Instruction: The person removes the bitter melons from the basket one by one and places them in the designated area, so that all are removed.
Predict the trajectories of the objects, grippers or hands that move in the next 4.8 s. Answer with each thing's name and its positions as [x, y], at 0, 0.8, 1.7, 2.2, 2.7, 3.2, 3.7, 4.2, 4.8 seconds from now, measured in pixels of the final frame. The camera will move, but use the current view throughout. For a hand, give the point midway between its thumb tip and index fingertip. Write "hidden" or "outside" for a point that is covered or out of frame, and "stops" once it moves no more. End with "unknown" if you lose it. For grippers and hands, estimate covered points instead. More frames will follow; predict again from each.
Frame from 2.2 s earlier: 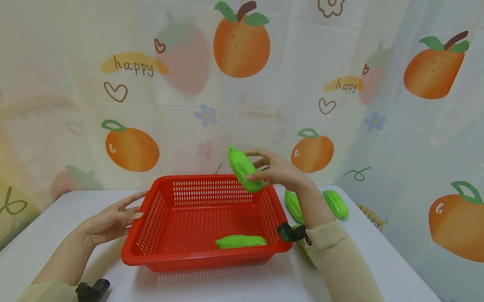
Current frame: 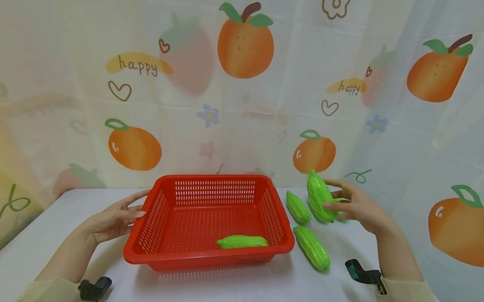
green bitter melon: [321, 198] [333, 208] [337, 227] [338, 237] [337, 239] [336, 238] stops
right hand: [318, 191] [328, 202] [331, 218] [330, 228] [330, 230] [331, 230] [331, 230] [331, 230] [332, 222]

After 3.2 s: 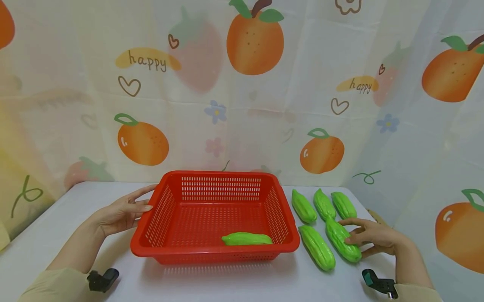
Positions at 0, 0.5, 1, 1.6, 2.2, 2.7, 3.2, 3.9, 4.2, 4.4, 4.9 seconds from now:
right hand: [337, 231] [338, 231] [337, 231] [339, 223] [334, 196] [308, 180] [277, 183] [247, 201] [240, 208] [236, 213] [234, 225]

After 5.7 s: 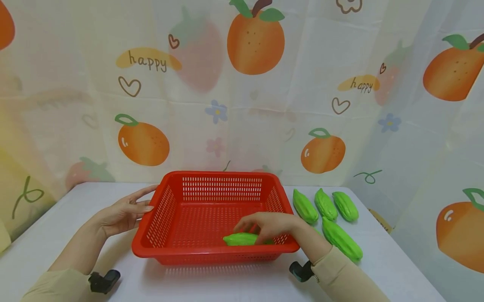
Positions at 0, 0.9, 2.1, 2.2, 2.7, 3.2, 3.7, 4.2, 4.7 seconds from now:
green bitter melon: [247, 240] [244, 235] [242, 218] [243, 215] [247, 207] [257, 202] [275, 196] [299, 197] [320, 201]
right hand: [239, 240] [238, 234] [234, 212] [235, 210] [239, 201] [249, 195] [267, 190] [290, 187] [312, 193]

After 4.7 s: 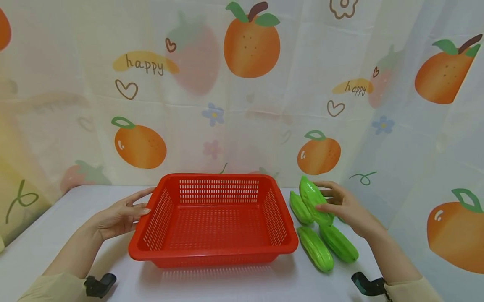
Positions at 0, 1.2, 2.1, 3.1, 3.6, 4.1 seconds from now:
green bitter melon: [316, 202] [347, 216] [358, 233] [360, 242] stops
right hand: [308, 194] [339, 207] [349, 222] [351, 230] [351, 230] unknown

